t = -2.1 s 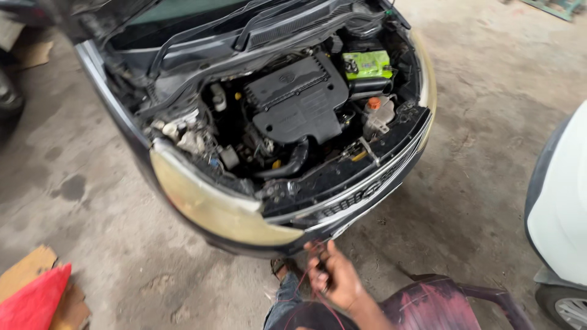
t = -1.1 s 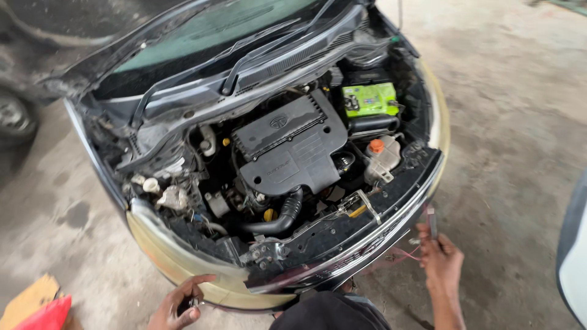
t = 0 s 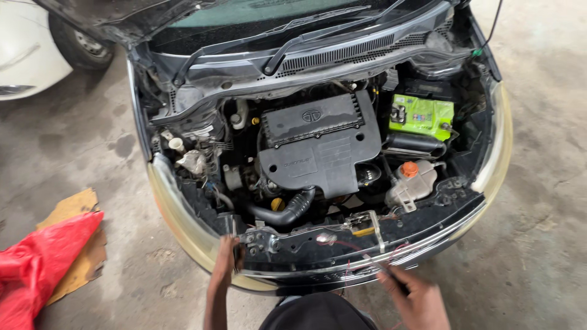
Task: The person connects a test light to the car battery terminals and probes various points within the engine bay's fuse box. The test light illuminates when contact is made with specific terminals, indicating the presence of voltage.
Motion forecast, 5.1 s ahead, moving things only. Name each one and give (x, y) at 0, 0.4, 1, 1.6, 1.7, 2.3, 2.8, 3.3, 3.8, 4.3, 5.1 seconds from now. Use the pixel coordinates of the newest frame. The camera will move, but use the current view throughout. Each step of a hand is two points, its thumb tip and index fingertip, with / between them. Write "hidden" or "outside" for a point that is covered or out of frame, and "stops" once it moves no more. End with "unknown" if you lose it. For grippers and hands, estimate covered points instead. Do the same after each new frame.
test light with red wire and clip: (396, 280) (343, 299) (329, 296) (314, 293) (328, 304) (479, 299) (481, 241) (412, 231) (439, 195) (444, 204) (445, 171)
black plastic fuse box cover: (425, 89) (425, 89) (425, 89) (425, 89) (425, 89) (425, 89) (425, 89) (425, 89) (425, 89) (401, 62) (409, 58)
small metal pliers with dark handles: (238, 257) (218, 94) (227, 57) (232, 82) stops
left hand: (236, 236)/(238, 242) (232, 102)/(229, 98) (247, 77)/(242, 59) (310, 243)/(329, 259) (316, 250)/(321, 247) (348, 240)/(359, 232) (391, 254)/(397, 244) (401, 228)/(404, 233) (449, 191)/(444, 191) (453, 214)/(448, 215) (449, 170)/(443, 171)
right hand: (382, 278)/(384, 263) (337, 288)/(343, 278) unknown

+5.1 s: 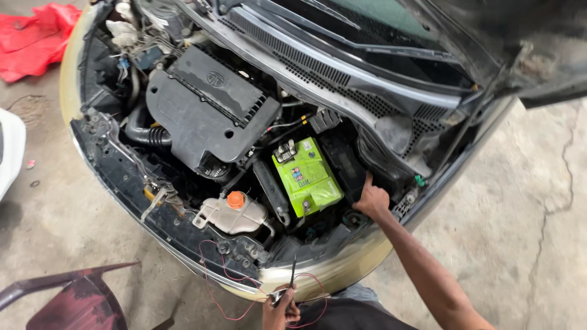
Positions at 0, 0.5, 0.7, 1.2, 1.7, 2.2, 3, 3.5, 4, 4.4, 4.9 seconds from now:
test light with red wire and clip: (291, 286) (278, 260) (273, 258) (276, 271) (283, 274) (288, 272) (285, 276) (329, 248) (304, 253) (301, 239) (284, 182)
black plastic fuse box cover: (345, 166) (344, 162) (335, 153) (330, 161) (325, 163) (320, 154) (322, 157) (325, 164) stops
left hand: (290, 289)/(293, 285) (289, 256)/(289, 257) (281, 253)/(282, 256) (280, 257)/(282, 264) (279, 259)/(284, 266) (283, 258)/(287, 264) (291, 257)/(293, 261) (331, 230)/(327, 222) (328, 261)/(312, 244) (308, 240)/(306, 235) (288, 178)/(277, 168)
right hand: (355, 205)/(373, 168) (356, 203)/(372, 167) (350, 190)/(365, 167) (319, 143)/(334, 132) (320, 150)/(331, 149) (317, 144)/(327, 142) (316, 146)/(327, 142) (315, 150)/(325, 151) (315, 152)/(328, 143) stops

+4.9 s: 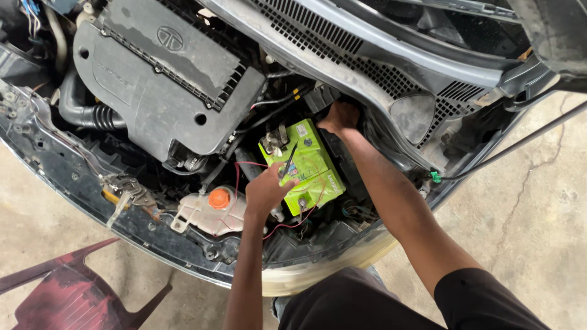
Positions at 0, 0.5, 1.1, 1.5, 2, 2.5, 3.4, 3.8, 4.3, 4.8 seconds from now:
black plastic fuse box cover: (349, 163) (351, 168) (347, 161) (347, 159) (348, 157) (347, 157) (349, 156) (353, 157) (368, 155) (406, 101)
left hand: (296, 181)/(280, 166) (338, 220)/(322, 207) (391, 192)/(390, 183) (396, 179)/(395, 168) (391, 182)/(392, 171) (394, 183)/(394, 169) (395, 182)/(394, 169) (396, 195)/(400, 175) (410, 211)/(427, 194) (388, 255)/(401, 235)
right hand: (320, 127)/(334, 118) (321, 129)/(332, 125) (322, 130)/(333, 126) (322, 129)/(334, 123) (318, 129)/(331, 123) (318, 128)/(331, 118) (321, 128)/(334, 122) (319, 132)/(336, 121) (333, 134)/(355, 121) (375, 77)/(400, 48)

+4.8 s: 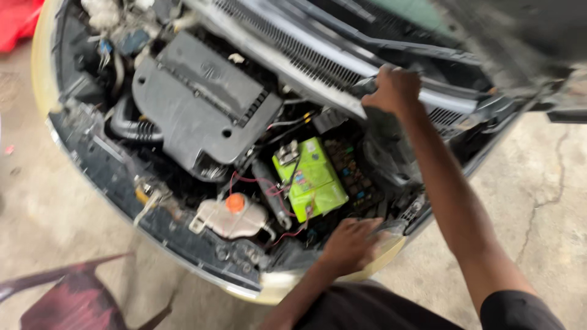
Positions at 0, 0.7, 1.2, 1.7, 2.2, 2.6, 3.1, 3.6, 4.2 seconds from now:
test light with red wire and clip: (291, 179) (291, 179) (290, 175) (288, 190) (291, 223) (314, 254) (308, 253) (304, 247) (194, 299)
black plastic fuse box cover: (393, 128) (403, 125) (413, 125) stops
left hand: (373, 256)/(384, 236) (294, 215)/(289, 200) (287, 185)/(281, 179) (288, 197)/(278, 189) (298, 228)/(291, 221) (327, 265)/(321, 263) (322, 255)/(321, 248) (312, 246)/(316, 238) (195, 285)/(196, 279)
right hand: (363, 105)/(383, 85) (371, 106)/(379, 80) (352, 152)/(361, 129) (342, 265)/(348, 241) (335, 263)/(338, 249) (333, 257)/(331, 246) (324, 265)/(329, 254) (322, 259)/(322, 244) (326, 235)/(330, 229)

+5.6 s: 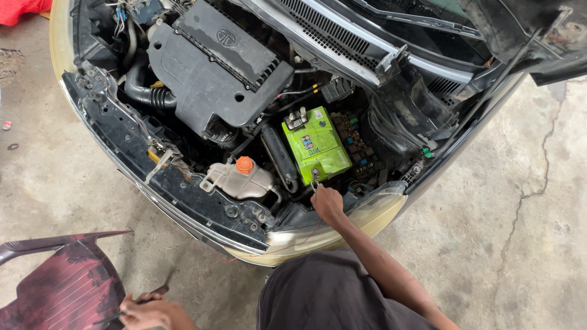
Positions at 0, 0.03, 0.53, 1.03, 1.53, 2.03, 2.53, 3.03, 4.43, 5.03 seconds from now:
test light with red wire and clip: (124, 313) (126, 309) (191, 252) (249, 227) (302, 197) (320, 128) (314, 134) (373, 151) (339, 137) (341, 137)
left hand: (120, 306)/(128, 297) (122, 304)/(130, 295) (192, 242)/(199, 240) (251, 226)/(260, 220) (300, 217)/(297, 204) (258, 215)/(252, 209) (263, 214)/(255, 208) (246, 212)/(231, 203) (296, 167)/(267, 136) (296, 167)/(268, 135)
right hand: (314, 194)/(320, 194) (314, 194)/(320, 194) (307, 193)/(317, 197) (302, 193)/(313, 186) (299, 187)/(294, 178) (308, 125)/(304, 122) (302, 134)/(296, 134) (361, 146)/(358, 145) (329, 134)/(328, 130) (329, 133)/(329, 130)

